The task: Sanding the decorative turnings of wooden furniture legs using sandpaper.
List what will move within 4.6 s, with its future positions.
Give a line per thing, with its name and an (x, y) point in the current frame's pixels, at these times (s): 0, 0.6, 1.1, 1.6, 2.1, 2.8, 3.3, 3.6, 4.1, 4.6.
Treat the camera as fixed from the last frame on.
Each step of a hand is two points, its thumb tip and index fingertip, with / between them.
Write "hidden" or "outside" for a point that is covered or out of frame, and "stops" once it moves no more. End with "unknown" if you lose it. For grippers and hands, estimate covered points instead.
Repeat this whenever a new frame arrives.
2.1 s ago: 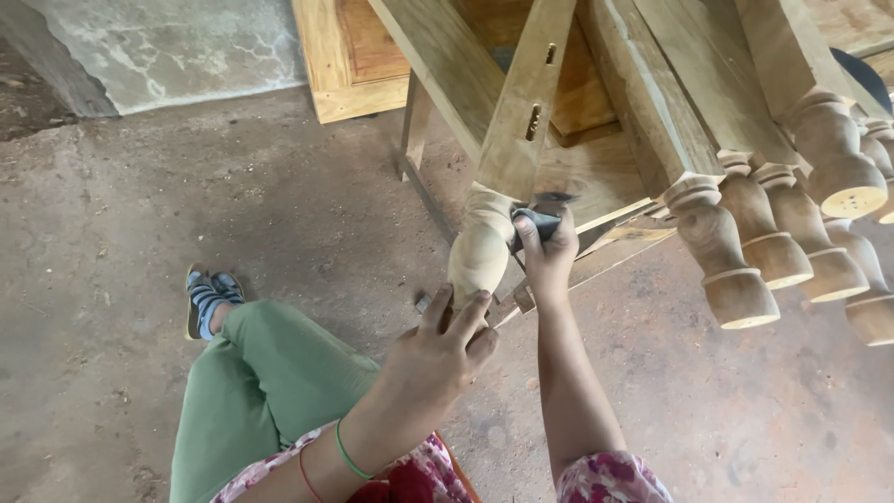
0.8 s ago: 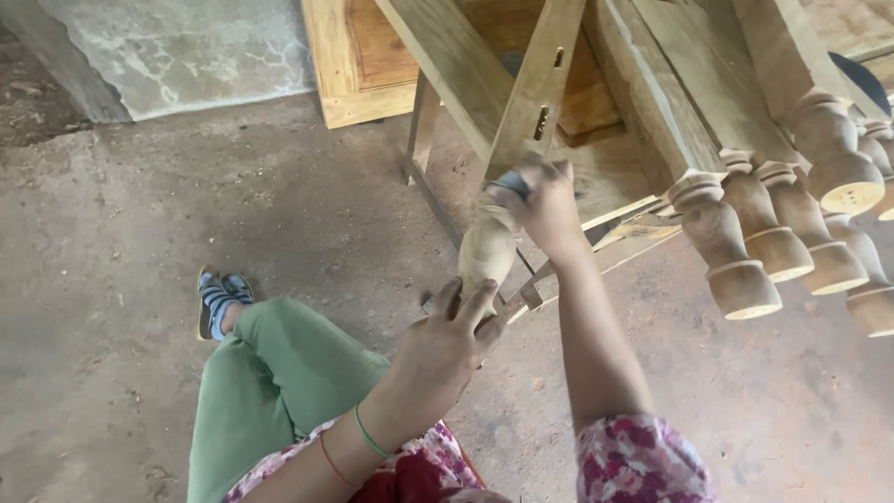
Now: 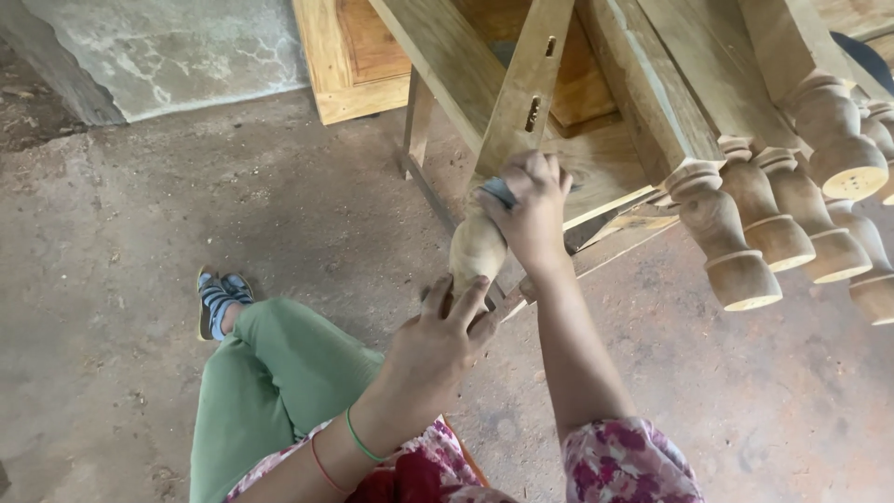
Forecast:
turned wooden furniture leg: (508, 147) (513, 141) (511, 155) (513, 155) (517, 164) (518, 169) (520, 165) (517, 171) (512, 161) (488, 158)
folded gray sandpaper: (496, 191) (500, 192) (522, 207) (558, 189) (542, 228) (541, 233) (534, 207) (549, 239) (541, 230) (547, 172)
left hand: (452, 345)/(496, 308) (457, 341)/(486, 313) (454, 339)/(483, 315) (476, 348)/(486, 304) (466, 344)/(495, 339) (481, 359)/(506, 351) (473, 362)/(505, 343) (492, 355)/(508, 338) (483, 350)/(504, 332) (443, 332)/(465, 312)
right hand: (478, 194)/(496, 182) (478, 200)/(485, 166) (492, 209)/(510, 199) (547, 195)/(561, 181) (520, 233)/(532, 219) (512, 229)/(527, 227) (504, 198)/(532, 176) (517, 231)/(550, 196) (511, 224)/(538, 196) (538, 168)/(549, 157)

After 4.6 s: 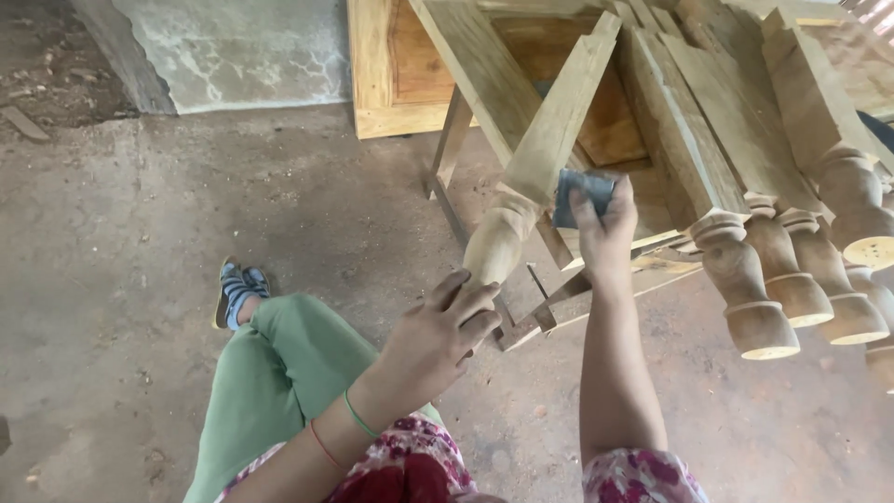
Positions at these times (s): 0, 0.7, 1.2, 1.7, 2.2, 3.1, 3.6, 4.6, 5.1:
turned wooden furniture leg: (532, 175) (532, 161) (529, 170) (534, 163) (531, 150) (529, 169) (532, 169) (537, 161) (538, 154)
folded gray sandpaper: (583, 196) (521, 208) (534, 209) (523, 202) (490, 193) (524, 206) (553, 231) (488, 192) (486, 188)
right hand: (574, 191)/(586, 181) (503, 207)/(501, 199) (533, 217)/(539, 206) (530, 196)/(520, 185) (499, 196)/(489, 195) (529, 207)/(555, 189) (552, 240)/(552, 222) (497, 191)/(499, 178) (495, 192)/(503, 195)

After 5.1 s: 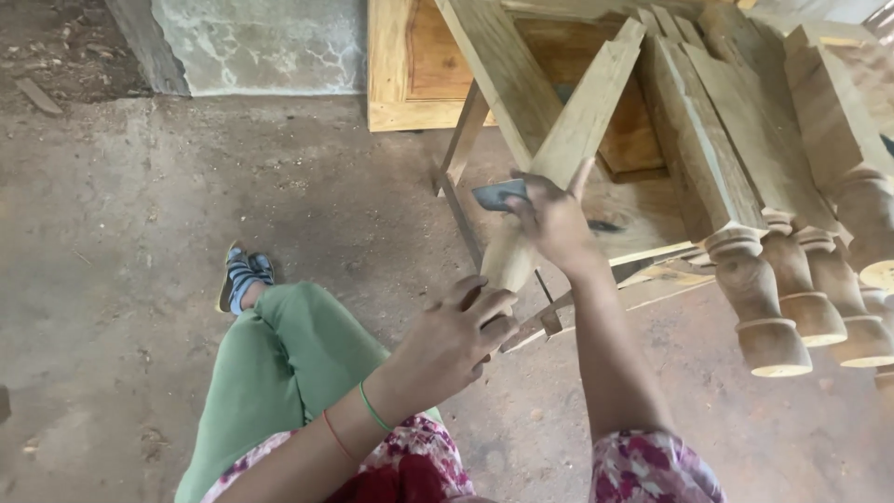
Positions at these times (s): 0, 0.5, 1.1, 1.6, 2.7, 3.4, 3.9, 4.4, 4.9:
turned wooden furniture leg: (555, 163) (549, 182) (553, 176) (554, 166) (565, 145) (564, 159) (559, 180) stops
folded gray sandpaper: (499, 194) (576, 227) (574, 216) (553, 195) (495, 194) (537, 196) (544, 215) (565, 247) (554, 247)
right hand: (508, 198)/(515, 202) (577, 238)/(586, 263) (569, 230)/(584, 203) (537, 219)/(564, 186) (490, 193)/(502, 206) (527, 219)/(536, 204) (535, 204)/(555, 213) (550, 245)/(564, 256) (554, 251)/(555, 233)

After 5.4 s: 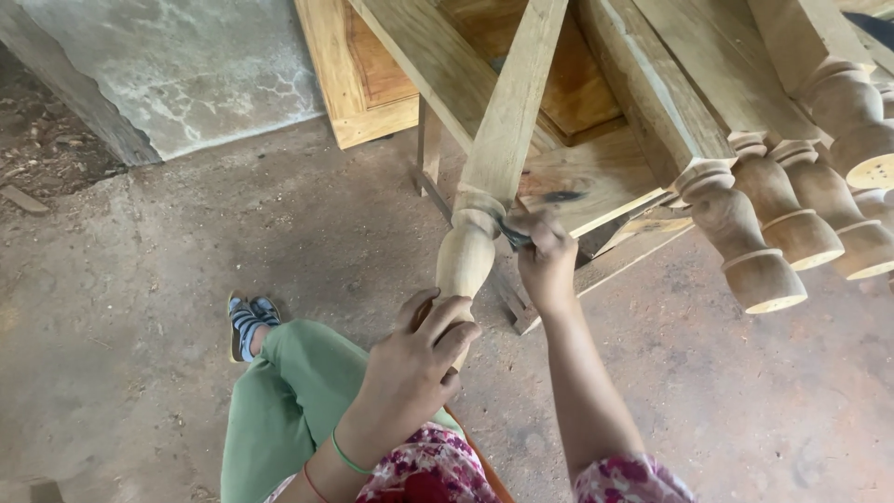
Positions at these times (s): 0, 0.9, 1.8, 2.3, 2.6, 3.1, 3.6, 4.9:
folded gray sandpaper: (514, 235) (506, 253) (520, 239) (512, 220) (521, 231) (509, 215) (503, 205) (519, 238)
left hand: (449, 364)/(473, 333) (447, 361)/(472, 329) (450, 360)/(474, 333) (451, 350)/(470, 332) (457, 345)/(473, 331) (459, 350)/(471, 332) (458, 344)/(473, 330) (452, 342)/(468, 324)
right hand: (522, 231)/(510, 218) (507, 243)/(509, 251) (502, 233)/(517, 222) (488, 211)/(516, 210) (499, 223)/(517, 213) (485, 213)/(508, 216) (480, 208)/(490, 198) (498, 230)/(507, 235)

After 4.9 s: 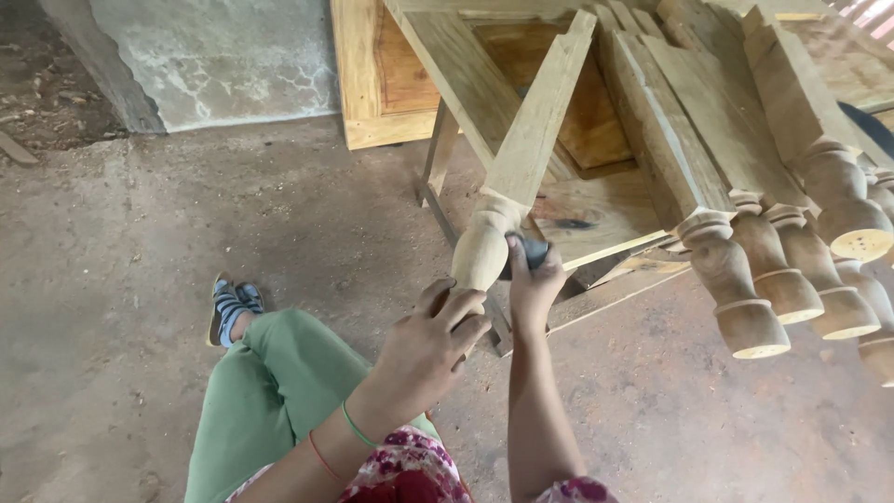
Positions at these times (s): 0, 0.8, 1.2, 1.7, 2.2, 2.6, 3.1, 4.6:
turned wooden furniture leg: (513, 182) (512, 182) (531, 197) (528, 198) (531, 178) (532, 158) (530, 171) (526, 192)
folded gray sandpaper: (529, 251) (555, 279) (556, 264) (538, 238) (497, 215) (488, 209) (520, 210) (529, 248)
left hand: (460, 338)/(479, 322) (478, 350)/(484, 286) (479, 347)/(502, 341) (468, 358)/(503, 337) (478, 351)/(499, 341) (475, 348)/(497, 340) stops
right hand: (510, 241)/(519, 247) (554, 260)/(557, 271) (532, 248)/(537, 261) (515, 231)/(532, 232) (481, 236)/(512, 225) (503, 226)/(518, 220) (512, 227)/(531, 225) (534, 254)/(529, 234)

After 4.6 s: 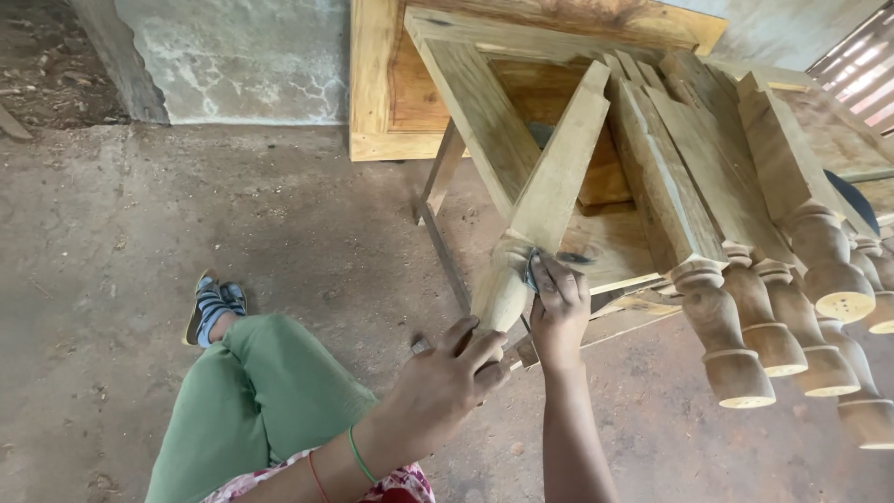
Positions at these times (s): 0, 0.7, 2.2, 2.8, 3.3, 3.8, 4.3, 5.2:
turned wooden furniture leg: (538, 217) (538, 217) (533, 213) (508, 205) (501, 208) (499, 213) (501, 209) (505, 196)
folded gray sandpaper: (532, 271) (543, 265) (533, 258) (496, 265) (499, 263) (509, 259) (527, 240) (487, 228)
left hand: (470, 372)/(503, 358) (475, 378)/(499, 360) (463, 360)/(483, 352) (432, 365)/(426, 309) (418, 365)/(428, 314) stops
right hand: (536, 277)/(534, 257) (533, 260)/(524, 246) (524, 248)/(522, 236) (489, 253)/(485, 249) (498, 251)/(494, 240) (503, 253)/(499, 254) (520, 240)/(524, 239) (477, 221)/(475, 217)

